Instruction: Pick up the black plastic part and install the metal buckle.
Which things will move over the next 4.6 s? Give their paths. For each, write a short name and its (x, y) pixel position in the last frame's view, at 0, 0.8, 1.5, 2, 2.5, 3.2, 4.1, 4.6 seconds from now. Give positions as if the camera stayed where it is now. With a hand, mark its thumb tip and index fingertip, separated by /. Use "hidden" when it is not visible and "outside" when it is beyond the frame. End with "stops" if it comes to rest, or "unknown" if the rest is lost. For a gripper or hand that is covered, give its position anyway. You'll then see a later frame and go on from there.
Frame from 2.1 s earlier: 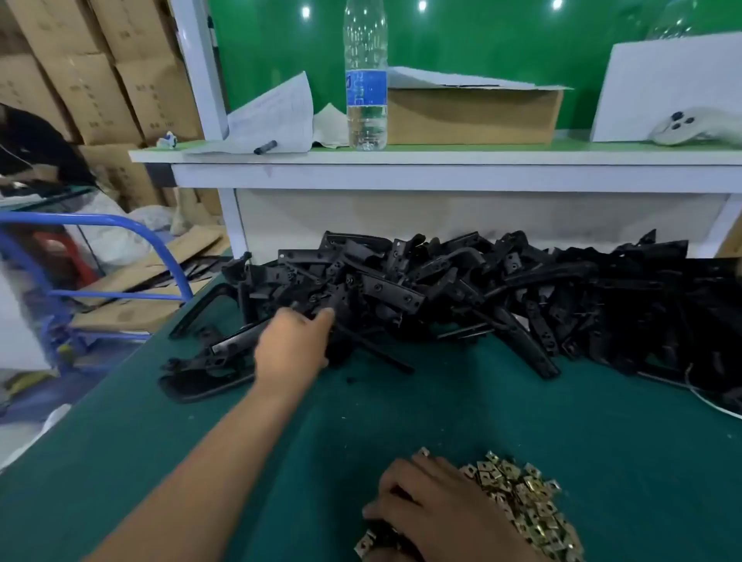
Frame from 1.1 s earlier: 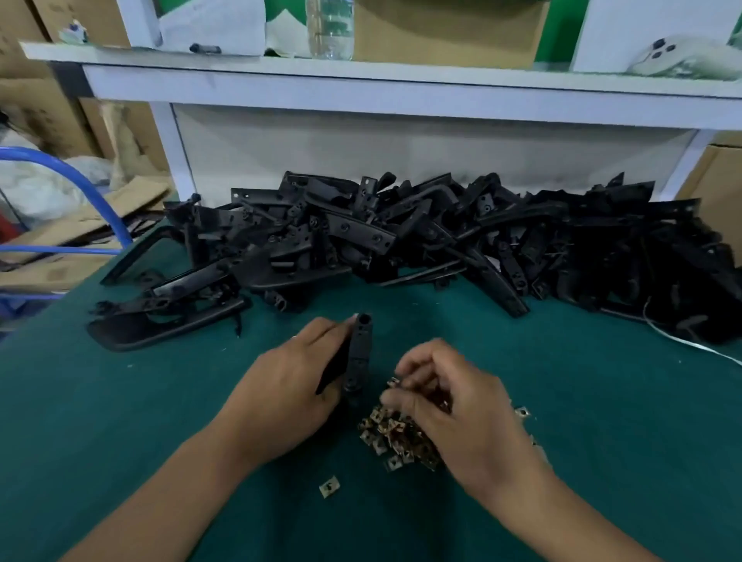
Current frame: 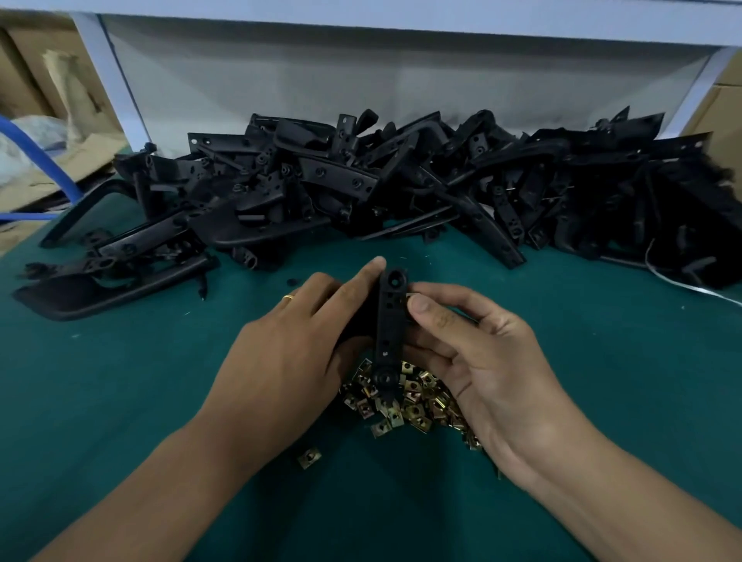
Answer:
black plastic handle part: (385, 328) (388, 329) (402, 311) (319, 299) (337, 308) (359, 290) (385, 305) (372, 296)
small brass metal buckle: (409, 297) (407, 305) (419, 304) (331, 275) (352, 288) (368, 265) (397, 280) (381, 274)
small brass metal buckle: hidden hidden hidden hidden (336, 407) (391, 316) (390, 328) (390, 317)
left hand: (362, 341)/(375, 254) (351, 336)/(370, 258) (350, 342)/(376, 249) (304, 307)/(303, 246) (318, 311)/(320, 250) (348, 305)/(340, 220) (356, 318)/(355, 241) (349, 316)/(338, 238)
right hand: (418, 304)/(407, 292) (420, 315)/(411, 301) (404, 306)/(397, 331) (338, 413)/(337, 387) (323, 413)/(333, 406) (397, 324)/(390, 317) (404, 335)/(405, 317) (364, 331)/(391, 343)

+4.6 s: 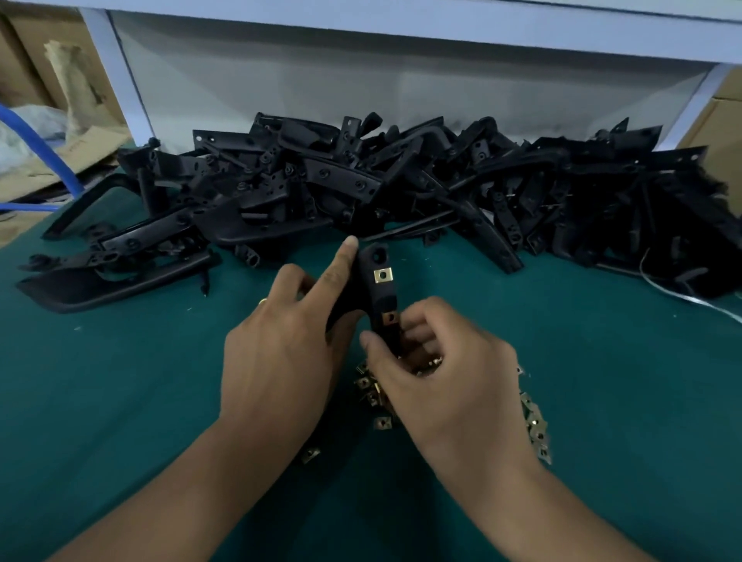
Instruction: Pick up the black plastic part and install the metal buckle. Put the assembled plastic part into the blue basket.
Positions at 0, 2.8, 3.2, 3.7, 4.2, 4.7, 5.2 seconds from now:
black plastic handle part: (487, 235) (487, 235) (491, 210) (515, 212) (258, 285) (333, 317) (360, 332)

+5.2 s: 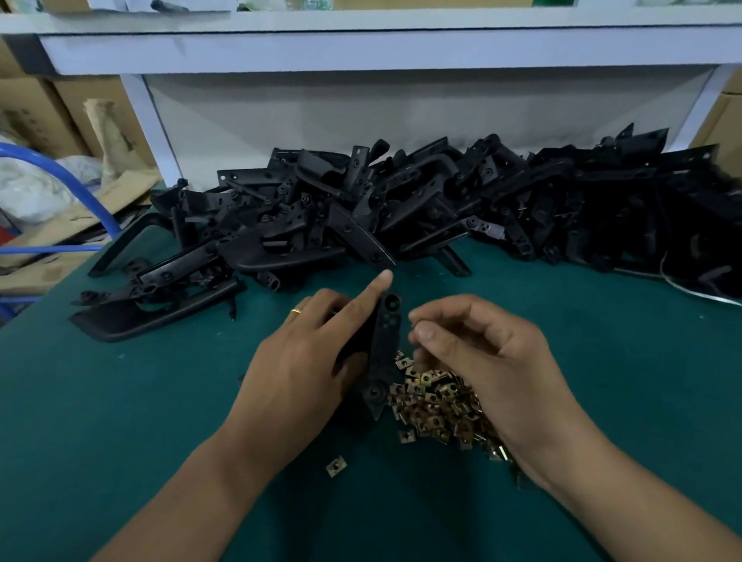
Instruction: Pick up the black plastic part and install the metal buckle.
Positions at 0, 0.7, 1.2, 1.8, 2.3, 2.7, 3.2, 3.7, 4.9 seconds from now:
black plastic handle part: (379, 348) (388, 356) (388, 357) (397, 365) (407, 370) (344, 316) (355, 321) (377, 325) (381, 328)
small brass metal buckle: (414, 324) (414, 330) (415, 333) (421, 342) (425, 341) (351, 291) (359, 298) (384, 296) (390, 302)
small brass metal buckle: hidden hidden hidden hidden hidden hidden (385, 365) (415, 325) (399, 351)
left hand: (358, 358)/(379, 270) (369, 364)/(392, 276) (369, 365)/(394, 277) (358, 372)/(399, 285) (380, 372)/(417, 286) (328, 336)/(332, 255) (336, 341)/(336, 269) (357, 341)/(363, 257) (360, 343)/(373, 260)
right hand: (425, 332)/(417, 321) (425, 337)/(418, 329) (425, 339)/(419, 330) (432, 347)/(438, 338) (438, 340)/(445, 325) (404, 369)/(404, 377) (391, 367)/(394, 363) (430, 328)/(421, 322) (413, 341)/(404, 359)

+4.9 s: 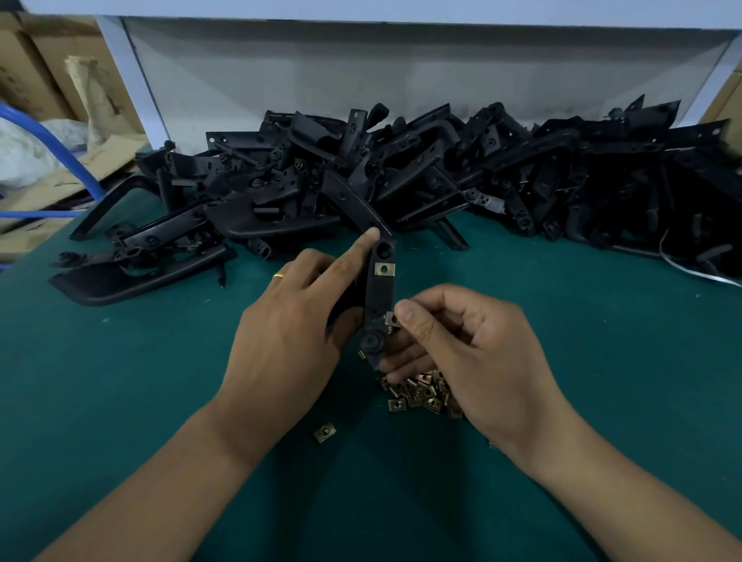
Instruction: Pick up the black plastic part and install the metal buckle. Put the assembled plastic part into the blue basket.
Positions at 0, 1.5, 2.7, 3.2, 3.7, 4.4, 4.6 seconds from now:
black plastic handle part: hidden hidden hidden hidden hidden (254, 222) (300, 249)

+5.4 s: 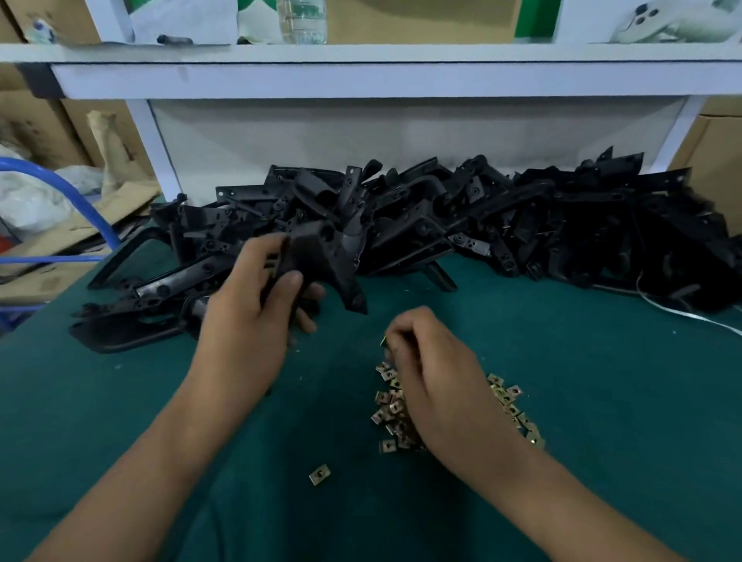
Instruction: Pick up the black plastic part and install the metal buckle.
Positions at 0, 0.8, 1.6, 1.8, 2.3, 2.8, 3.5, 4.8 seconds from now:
black plastic handle part: (315, 257) (369, 339) (383, 349) (386, 352) (348, 315) (351, 319) (352, 320) (364, 321)
small brass metal buckle: (385, 341) (394, 318) (401, 328) (401, 330) (353, 294) (357, 299) (359, 299) (370, 300)
small brass metal buckle: hidden hidden hidden hidden hidden hidden (378, 369) (375, 341)
left hand: (291, 273)/(303, 245) (355, 349)/(361, 277) (361, 347)/(368, 283) (365, 353)/(372, 288) (328, 322)/(322, 258) (329, 327)/(323, 266) (329, 325)/(324, 266) (348, 331)/(343, 266)
right hand: (395, 337)/(391, 352) (409, 322)/(399, 309) (409, 333)/(408, 324) (409, 332)/(415, 317) (405, 340)/(398, 334) (382, 368)/(385, 359) (370, 370)/(377, 363) (388, 343)/(380, 338)

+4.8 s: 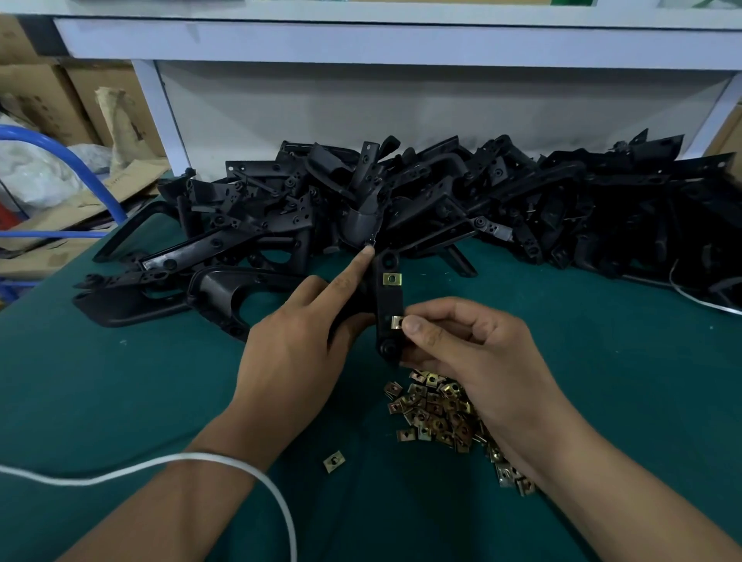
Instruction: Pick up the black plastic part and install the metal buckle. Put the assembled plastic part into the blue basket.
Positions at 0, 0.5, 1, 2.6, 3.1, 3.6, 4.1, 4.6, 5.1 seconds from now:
black plastic handle part: (234, 287) (234, 287) (234, 287) hidden hidden hidden (276, 292) (320, 289) (324, 286)
small brass metal buckle: hidden hidden hidden hidden hidden hidden hidden (411, 317) (397, 307)

